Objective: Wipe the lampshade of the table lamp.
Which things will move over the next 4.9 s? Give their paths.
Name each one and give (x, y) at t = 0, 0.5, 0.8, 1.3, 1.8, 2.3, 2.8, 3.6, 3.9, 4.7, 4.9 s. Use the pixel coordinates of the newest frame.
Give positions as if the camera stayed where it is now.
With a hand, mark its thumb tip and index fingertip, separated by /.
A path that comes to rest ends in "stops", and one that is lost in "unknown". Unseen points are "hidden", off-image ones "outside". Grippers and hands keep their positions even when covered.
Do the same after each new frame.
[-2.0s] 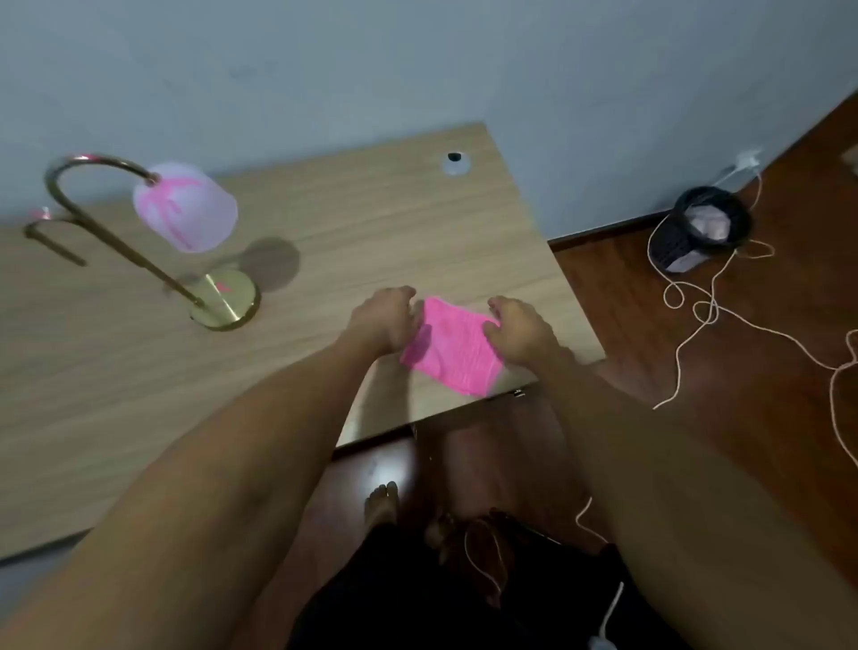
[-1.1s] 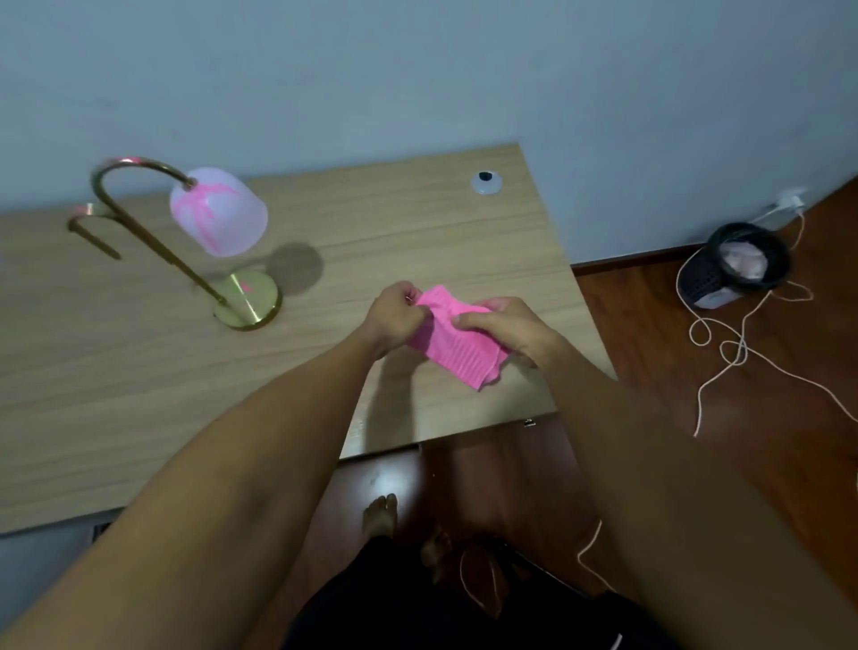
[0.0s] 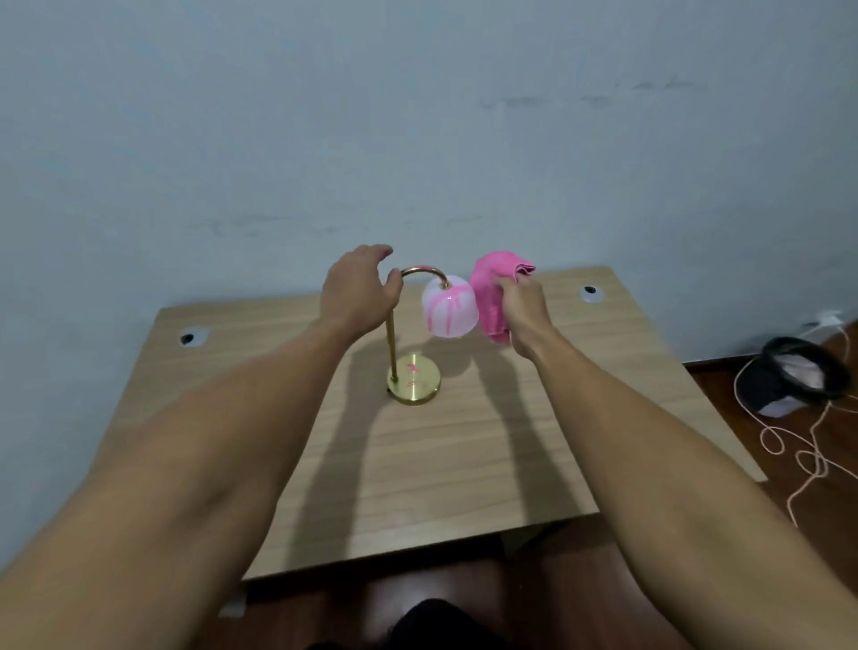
pink cloth: (493, 288) (456, 294) (453, 284) (441, 284) (469, 330) (436, 302) (440, 312) (441, 318) (436, 293) (460, 321) (453, 323)
left hand: (396, 270)/(386, 250) (393, 283)/(386, 300) (392, 282)/(385, 297) (392, 284)/(387, 297) stops
right hand: (501, 288)/(488, 289) (446, 321)/(447, 280) (450, 301)/(455, 269) (431, 322)/(430, 285) (480, 321)/(470, 303) (437, 320)/(435, 295) (449, 302)/(439, 292) (449, 315)/(439, 290) (438, 329)/(432, 291) (478, 296)/(468, 294) (467, 311)/(455, 280)

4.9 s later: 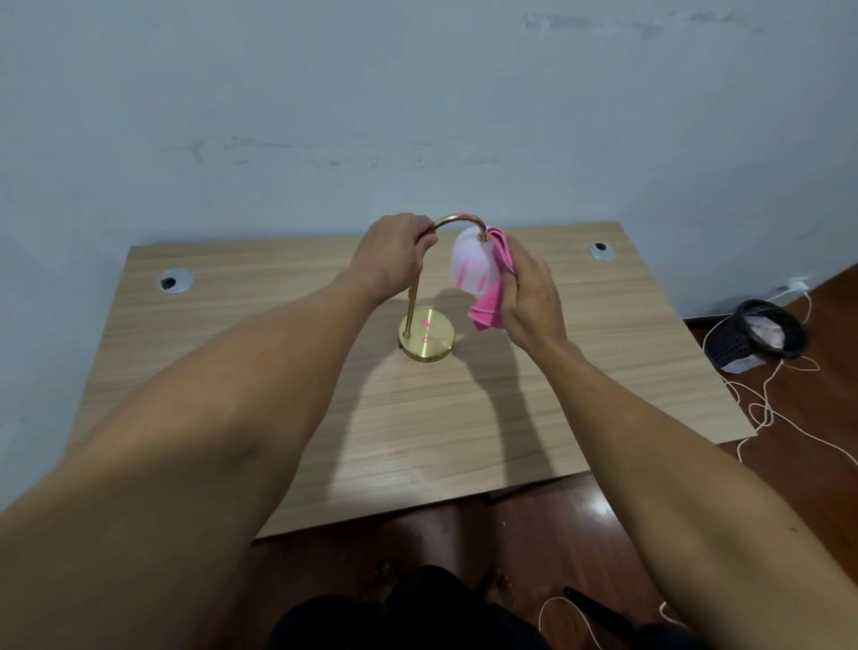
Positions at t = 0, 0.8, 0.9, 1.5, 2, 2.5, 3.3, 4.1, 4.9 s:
pink cloth: (495, 279) (491, 275) (493, 280) (533, 267) (480, 260) (493, 279) (555, 313) (488, 243) (497, 230)
right hand: (512, 267)/(499, 232) (468, 318)/(453, 292) (486, 323)/(463, 297) (556, 249)/(541, 244) (467, 310)/(461, 274) (492, 325)/(468, 292) (559, 309)/(549, 292) (482, 266)/(486, 238) (503, 238)/(487, 226)

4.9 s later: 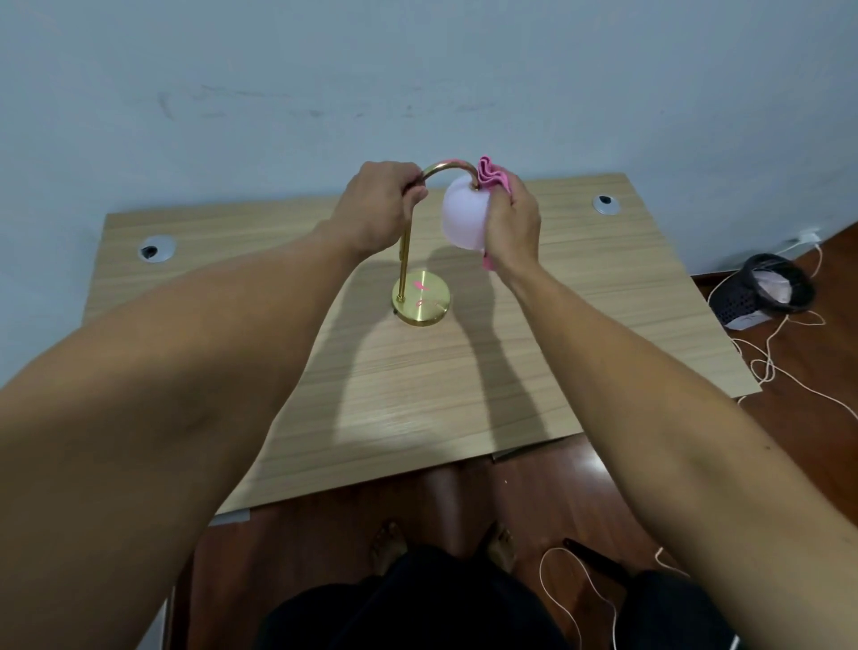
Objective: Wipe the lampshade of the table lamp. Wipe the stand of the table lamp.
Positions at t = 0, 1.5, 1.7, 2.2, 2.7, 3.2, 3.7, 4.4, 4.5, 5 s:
pink cloth: (492, 180) (467, 156) (439, 177) (454, 155) (421, 262) (417, 213) (443, 204) (431, 209) (453, 206) (457, 172)
left hand: (418, 187)/(419, 200) (372, 241)/(371, 247) (370, 240)/(368, 254) stops
right hand: (498, 189)/(481, 176) (439, 158)/(449, 141) (413, 197)/(409, 162) (452, 185)/(469, 148) (437, 223)/(430, 218) (430, 190)/(418, 198) (461, 191)/(455, 178) (449, 191)/(437, 176) (486, 198)/(478, 178) (427, 185)/(422, 164)

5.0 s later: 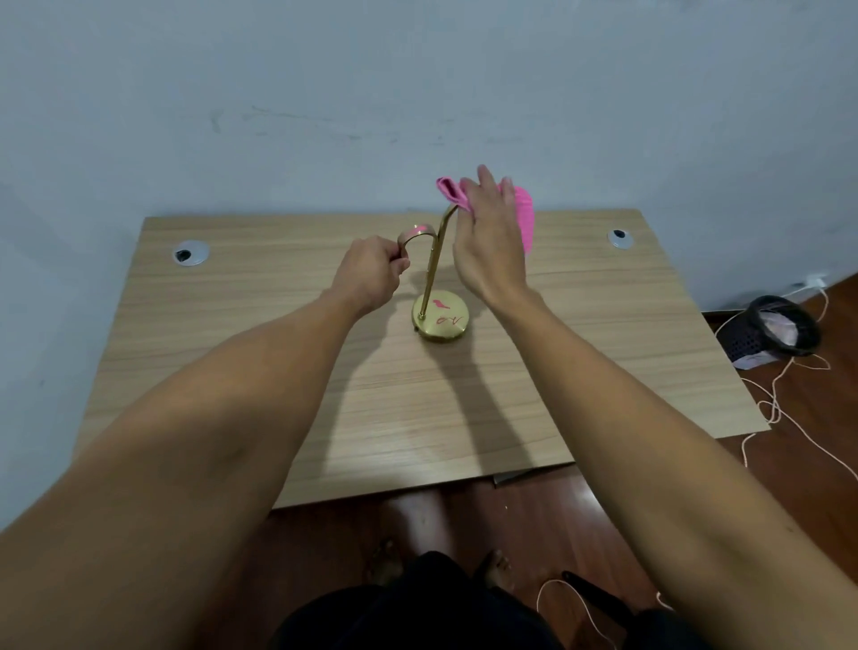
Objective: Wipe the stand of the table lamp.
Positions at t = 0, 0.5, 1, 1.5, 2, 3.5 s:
pink cloth: (493, 201) (454, 227) (434, 229) (435, 227) (433, 220) (431, 238)
left hand: (401, 261)/(400, 273) (384, 268)/(395, 281) (384, 275)/(399, 277) stops
right hand: (465, 211)/(460, 191) (403, 247)/(404, 217) (423, 271)/(410, 229) (422, 279)/(404, 249) (433, 277)/(407, 249) (420, 281)/(407, 260)

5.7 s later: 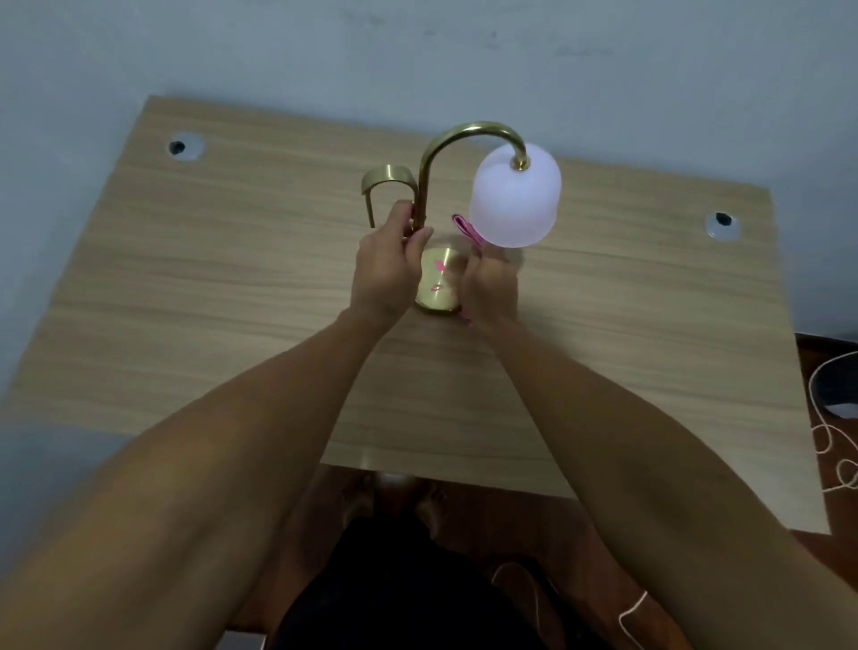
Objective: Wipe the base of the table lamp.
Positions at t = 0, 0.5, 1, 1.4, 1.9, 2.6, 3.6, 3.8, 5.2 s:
pink cloth: hidden (462, 277) (459, 282) (456, 285) (465, 285) (465, 288) (459, 245) (468, 258) (454, 293)

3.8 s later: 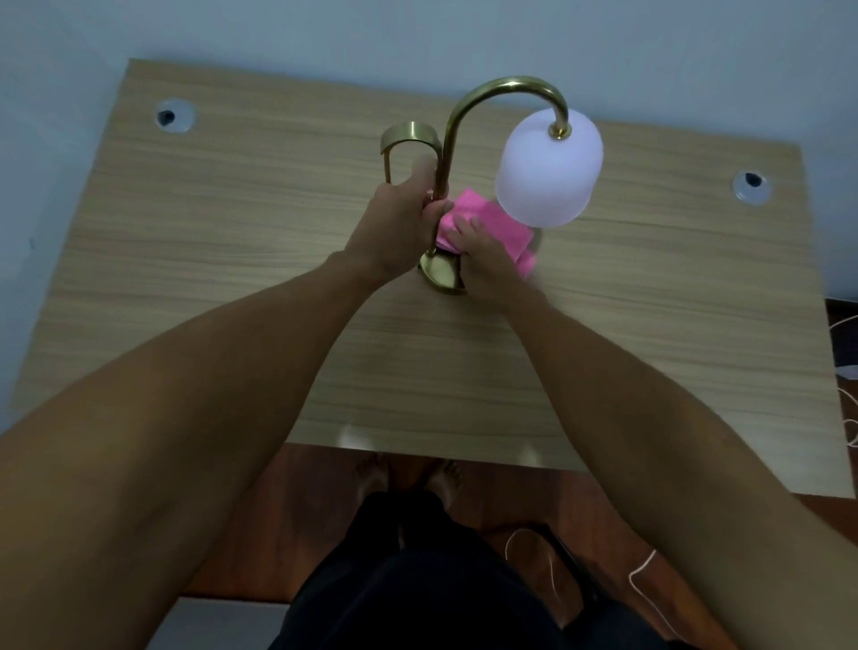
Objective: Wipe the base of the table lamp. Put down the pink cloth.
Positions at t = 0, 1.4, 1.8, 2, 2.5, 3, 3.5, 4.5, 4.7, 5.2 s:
pink cloth: (488, 230) (475, 268) (491, 231) (506, 249) (404, 338) (525, 235) (464, 268) (493, 330) (495, 334) (601, 365)
left hand: (444, 200)/(439, 185) (446, 199)/(444, 190) (446, 201)/(443, 190) (445, 199)/(443, 189) (445, 200)/(441, 192) (445, 199)/(441, 191) (445, 197)/(441, 189) (445, 290)/(443, 325) (455, 315)/(465, 331) (570, 335)/(576, 320)
right hand: (476, 263)/(449, 239) (459, 320)/(443, 283) (478, 245)/(472, 234) (483, 275)/(477, 247) (422, 312)/(406, 294) (529, 243)/(509, 232) (440, 312)/(424, 295) (519, 304)/(508, 279) (535, 314)/(521, 287) (655, 347)/(641, 333)

